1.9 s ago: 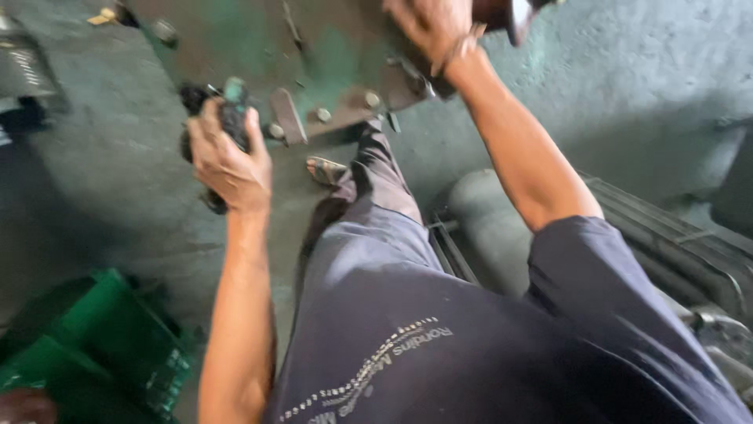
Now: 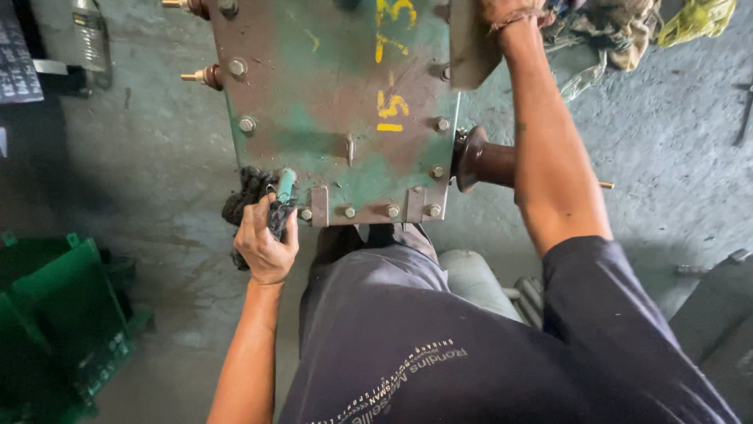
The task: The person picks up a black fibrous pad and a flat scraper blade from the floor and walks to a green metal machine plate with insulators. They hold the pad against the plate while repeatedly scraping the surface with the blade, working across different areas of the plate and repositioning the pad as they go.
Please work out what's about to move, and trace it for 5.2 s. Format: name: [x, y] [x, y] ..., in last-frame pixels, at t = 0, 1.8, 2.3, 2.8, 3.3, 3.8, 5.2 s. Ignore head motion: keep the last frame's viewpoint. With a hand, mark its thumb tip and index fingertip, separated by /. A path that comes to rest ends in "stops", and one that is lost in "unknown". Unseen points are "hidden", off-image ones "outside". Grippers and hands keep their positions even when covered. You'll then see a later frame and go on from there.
black fibrous pad: [256, 210] [277, 204] [279, 206] [279, 205] [279, 208] [282, 208] [194, 255]
flat metal scraper blade: [471, 41] hidden hidden outside [378, 31] [357, 40] [171, 138]
left hand: [294, 209]/[269, 194] [325, 198]/[297, 184] [331, 202]/[302, 187] [330, 199]/[303, 187] [331, 201]/[303, 189] [335, 198]/[305, 187] [214, 224]/[205, 216]

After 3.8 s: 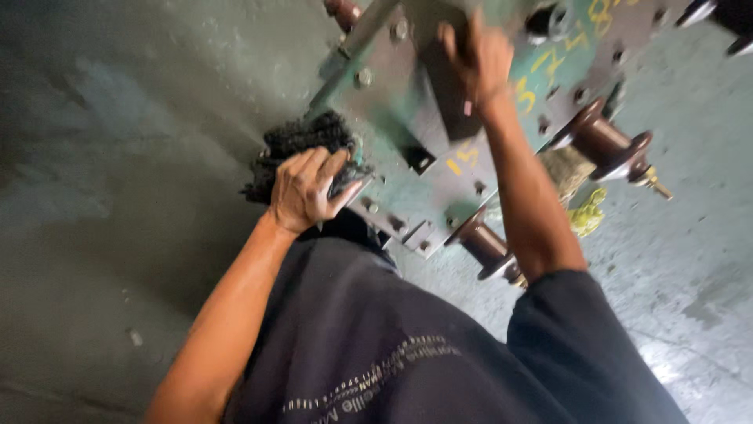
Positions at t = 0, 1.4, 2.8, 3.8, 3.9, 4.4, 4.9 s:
black fibrous pad: [304, 153] [171, 131] [125, 131] [48, 120] [12, 171] outside outside
flat metal scraper blade: [449, 68] [280, 8] [141, 29] [174, 117] [232, 136] [397, 238] [373, 213]
left hand: [358, 180]/[343, 152] [231, 119]/[224, 103] [80, 65]/[103, 70] outside outside outside outside
right hand: [452, 29]/[477, 22] outside outside [185, 118]/[219, 116] [244, 144]/[272, 141] [420, 222]/[426, 238] [388, 200]/[406, 215]

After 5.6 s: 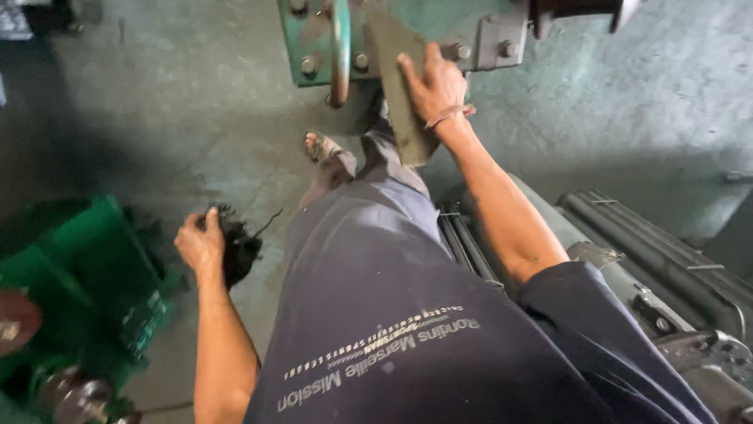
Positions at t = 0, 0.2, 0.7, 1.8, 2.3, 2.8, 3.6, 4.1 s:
black fibrous pad: [234, 247] [223, 242] [227, 232] [72, 68] outside outside outside outside
flat metal scraper blade: [398, 82] [387, 77] [431, 85] [374, 102] [382, 92] [361, 86] [371, 76] hidden
left hand: [212, 211]/[200, 217] [203, 204]/[193, 209] [205, 195]/[196, 199] [88, 5]/outside outside outside outside outside
right hand: [401, 60]/[428, 62] [394, 51]/[422, 49] [412, 64]/[440, 56] [401, 93]/[406, 113] [403, 98]/[403, 127] [390, 80]/[389, 109] [395, 75]/[397, 103] unknown

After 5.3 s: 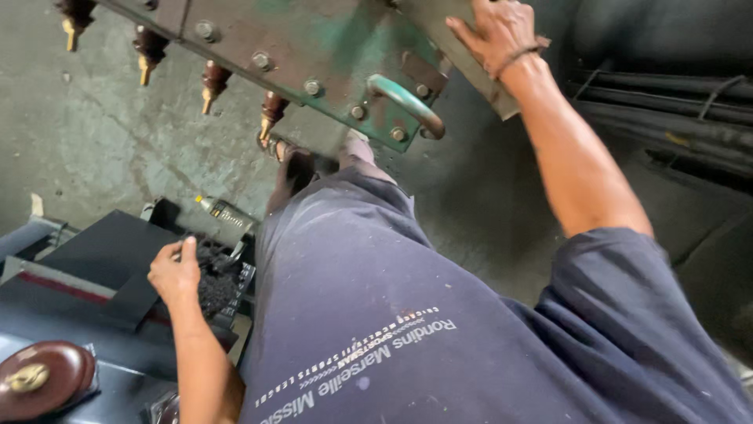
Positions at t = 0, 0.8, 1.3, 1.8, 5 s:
black fibrous pad: [213, 277] [221, 302] [241, 319] [245, 304] [220, 246]
flat metal scraper blade: [459, 41] outside outside outside outside
left hand: [191, 241]/[181, 246] [200, 265]/[191, 270] [212, 281]/[205, 290] [221, 266]/[214, 273] [200, 216]/[193, 221]

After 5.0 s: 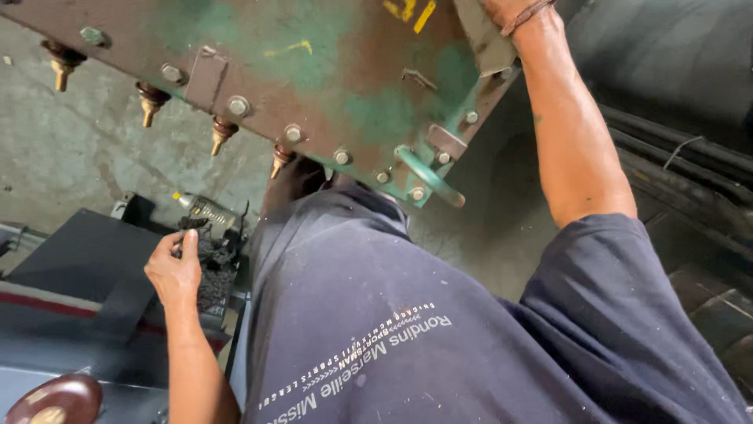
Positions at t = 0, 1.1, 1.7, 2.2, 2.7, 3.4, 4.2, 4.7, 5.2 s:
black fibrous pad: [214, 261] [216, 244] [276, 210] [265, 237] [165, 265] [44, 247] [122, 291] [85, 278] [75, 254]
flat metal scraper blade: [485, 29] outside [250, 72] [184, 149] [71, 205] [83, 235] [405, 157] [359, 129] [365, 106]
left hand: [192, 233]/[183, 236] [197, 223]/[189, 219] [261, 182]/[250, 170] [249, 211]/[240, 196] [141, 239]/[138, 221] outside [74, 255]/[73, 261] [43, 245]/[37, 253] [45, 225]/[40, 232]
right hand: [410, 39]/[446, 13] outside outside [78, 109]/[134, 68] outside [29, 248]/[45, 202] [423, 138]/[438, 148] [376, 106]/[405, 114] [385, 71]/[419, 82]

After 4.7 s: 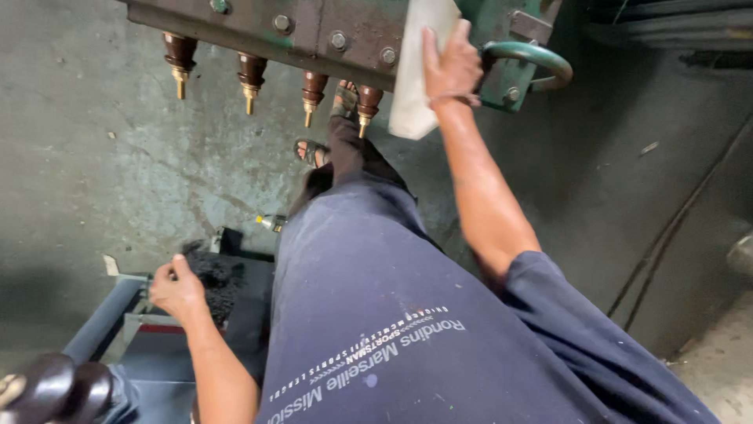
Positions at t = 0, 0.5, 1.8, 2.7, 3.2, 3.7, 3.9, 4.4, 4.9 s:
black fibrous pad: [212, 283] [202, 257] [184, 254] [120, 237] [110, 221] [119, 214] [127, 222] [123, 231] [116, 237]
flat metal scraper blade: [419, 65] [420, 38] [383, 66] [386, 55] [397, 41] [394, 52] [365, 61] [337, 49] [332, 22]
left hand: [176, 257]/[171, 268] [176, 234]/[172, 243] [155, 232]/[152, 239] [90, 205]/[84, 211] [79, 190]/[74, 194] [91, 179]/[86, 183] [102, 187]/[96, 190] [96, 197]/[92, 203] [84, 207]/[83, 212]
right hand: [432, 33]/[460, 34] outside [405, 26]/[443, 27] [391, 17]/[427, 21] [391, 2]/[434, 0] [385, 14]/[417, 14] [365, 36]/[403, 34] [334, 16]/[372, 18] outside

